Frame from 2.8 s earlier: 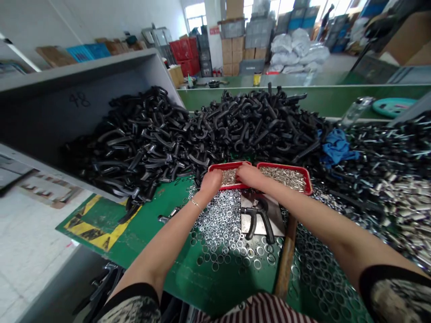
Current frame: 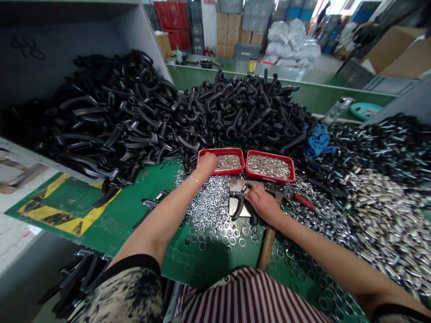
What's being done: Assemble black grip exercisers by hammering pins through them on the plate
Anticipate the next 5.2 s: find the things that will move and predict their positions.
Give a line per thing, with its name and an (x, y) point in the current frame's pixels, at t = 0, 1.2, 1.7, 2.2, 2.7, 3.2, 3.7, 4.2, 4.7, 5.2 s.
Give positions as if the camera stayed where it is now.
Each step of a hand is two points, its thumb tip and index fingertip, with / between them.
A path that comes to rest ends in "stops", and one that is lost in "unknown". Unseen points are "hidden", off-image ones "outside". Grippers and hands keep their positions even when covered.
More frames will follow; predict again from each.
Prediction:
wooden-handled hammer: (270, 233) (270, 233) (268, 230) (285, 233) (298, 236) (304, 210) (268, 197) (265, 200) (278, 199) (279, 201)
left hand: (211, 161)/(211, 160) (210, 160)/(211, 160) (219, 159)/(219, 159) (248, 192)/(245, 193) (248, 196)/(245, 197) (246, 195)/(248, 194) (213, 161)/(213, 163) (216, 158)/(217, 160) (244, 179)/(245, 181) (244, 180)/(243, 183)
right hand: (246, 197)/(248, 199) (245, 197)/(244, 197) (270, 216)/(279, 219) (279, 212)/(283, 212) (285, 210)/(287, 210) (300, 214)/(293, 221) (274, 207)/(278, 211) (270, 209)/(273, 213) (280, 210)/(278, 220) (278, 210)/(273, 216)

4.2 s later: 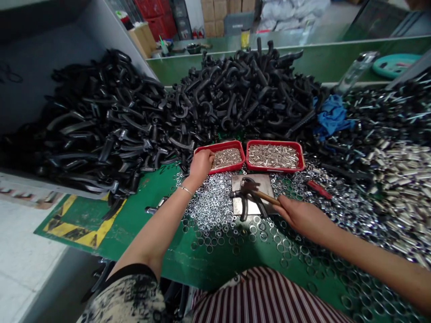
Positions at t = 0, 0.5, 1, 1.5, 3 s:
wooden-handled hammer: (269, 198) (283, 196) (285, 197) (286, 192) (280, 196)
left hand: (211, 158)/(214, 159) (244, 176)/(246, 178) (244, 177)/(244, 180) (249, 185)/(249, 185) (248, 188)/(248, 184)
right hand: (275, 207)/(280, 210) (287, 208)/(287, 218) (286, 207)/(281, 214) (290, 204)/(289, 210) (285, 207)/(287, 216)

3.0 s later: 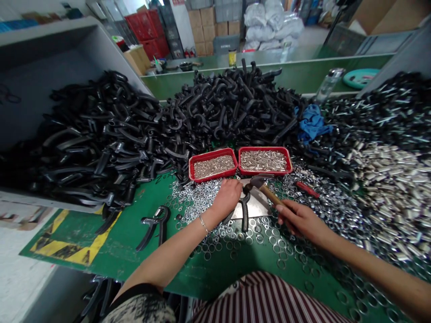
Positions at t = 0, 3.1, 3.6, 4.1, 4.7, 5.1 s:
wooden-handled hammer: (271, 196) (304, 228) stops
black grip exerciser: (240, 205) (153, 231) stops
silver metal spring: hidden hidden hidden (308, 167) (244, 205) (248, 208)
left hand: (242, 191)/(242, 187) (211, 226)/(222, 224) (177, 193)/(180, 195) (192, 204)/(194, 201) (179, 180)/(175, 176) (162, 169)/(162, 170)
right hand: (277, 206)/(279, 215) (324, 199)/(320, 199) (315, 174)/(311, 173) (308, 171)/(312, 171) (247, 208)/(245, 204) (248, 209)/(250, 204)

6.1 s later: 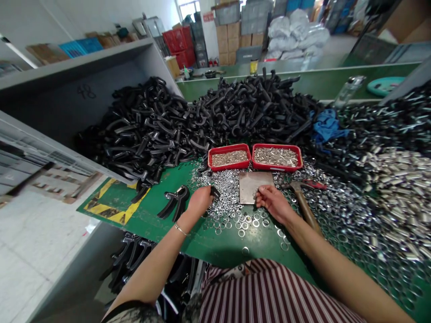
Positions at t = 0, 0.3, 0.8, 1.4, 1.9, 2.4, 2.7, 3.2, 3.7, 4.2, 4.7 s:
black T-shaped gripper handle: (214, 193) (211, 190) (230, 193) (248, 193) (249, 183) (259, 179) (258, 189) (244, 173) (258, 175) (259, 179) (269, 183)
silver metal spring: (258, 194) (259, 194) (261, 195) (263, 191) (277, 180) (273, 171) (265, 178) (243, 162) (254, 167) (255, 170) (265, 166)
left hand: (209, 196)/(212, 195) (216, 192)/(214, 191) (241, 193)/(239, 193) (263, 194)/(261, 191) (255, 189)/(256, 176) (269, 177)/(262, 171) (269, 179)/(268, 184) (250, 164)/(249, 169) (260, 168)/(260, 170) (261, 169)/(259, 174) (272, 166)/(271, 175)
right hand: (261, 189)/(262, 190) (262, 189)/(262, 190) (262, 191)/(263, 192) (267, 189)/(269, 193) (272, 181)/(274, 180) (270, 169)/(272, 170) (267, 173)/(268, 175) (260, 207)/(260, 210) (267, 175)/(266, 177) (277, 182)/(275, 183) (346, 155)/(347, 153)

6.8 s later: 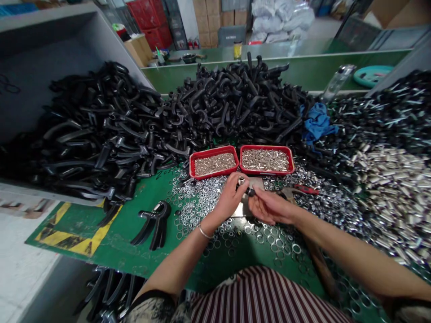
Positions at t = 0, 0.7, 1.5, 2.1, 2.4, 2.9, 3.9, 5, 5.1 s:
wooden-handled hammer: (312, 249) (312, 249) (312, 249) (302, 217) (320, 233) (304, 212) (284, 189) stops
black T-shaped gripper handle: (246, 192) (248, 195) (249, 199) (243, 197) (243, 197) (247, 198) (257, 208) (271, 202) (261, 207)
black hooked gripper handle: hidden hidden hidden hidden hidden hidden (245, 207) (271, 164) (249, 176)
silver metal spring: (241, 180) (242, 183) (250, 188) (255, 190) (255, 190) (255, 190) hidden hidden hidden
left hand: (248, 181)/(249, 182) (249, 184)/(250, 186) (261, 186)/(260, 183) (257, 161)/(255, 162) (253, 157)/(254, 159) (249, 186)/(245, 189) (261, 217)/(254, 193) (285, 172)/(282, 164) (260, 179)/(258, 178)
right hand: (252, 191)/(251, 206) (254, 197)/(255, 205) (278, 213)/(269, 209) (300, 223)/(298, 208) (300, 210)/(293, 211) (295, 200)/(284, 207) (276, 203)/(269, 197) (287, 198)/(281, 198) (276, 193)/(268, 197)

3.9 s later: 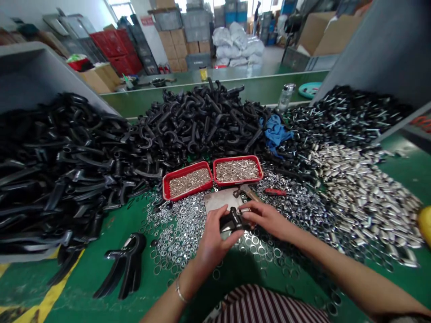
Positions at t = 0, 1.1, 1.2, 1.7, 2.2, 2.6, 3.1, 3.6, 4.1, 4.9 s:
black T-shaped gripper handle: (232, 221) (244, 212) (235, 220) (227, 229) (231, 222) (232, 234) (226, 226) stops
black hooked gripper handle: (221, 223) (237, 176) (219, 191) (209, 221) (217, 205) (222, 217) (221, 207) (217, 211) (217, 211) (222, 206)
left hand: (237, 230)/(226, 207) (248, 183)/(245, 175) (227, 193)/(227, 192) (207, 207)/(219, 213) (217, 199)/(221, 199) (229, 224)/(218, 214) (226, 206)/(217, 203) (225, 172)/(225, 173) (215, 181)/(220, 179) (225, 208)/(221, 211)
right hand: (247, 213)/(242, 208) (255, 207)/(252, 206) (245, 204)/(240, 208) (220, 206)/(224, 208) (227, 199)/(230, 205) (225, 214)/(227, 221) (231, 185)/(233, 186) (229, 172)/(230, 172) (238, 184)/(238, 185) (237, 202)/(238, 200)

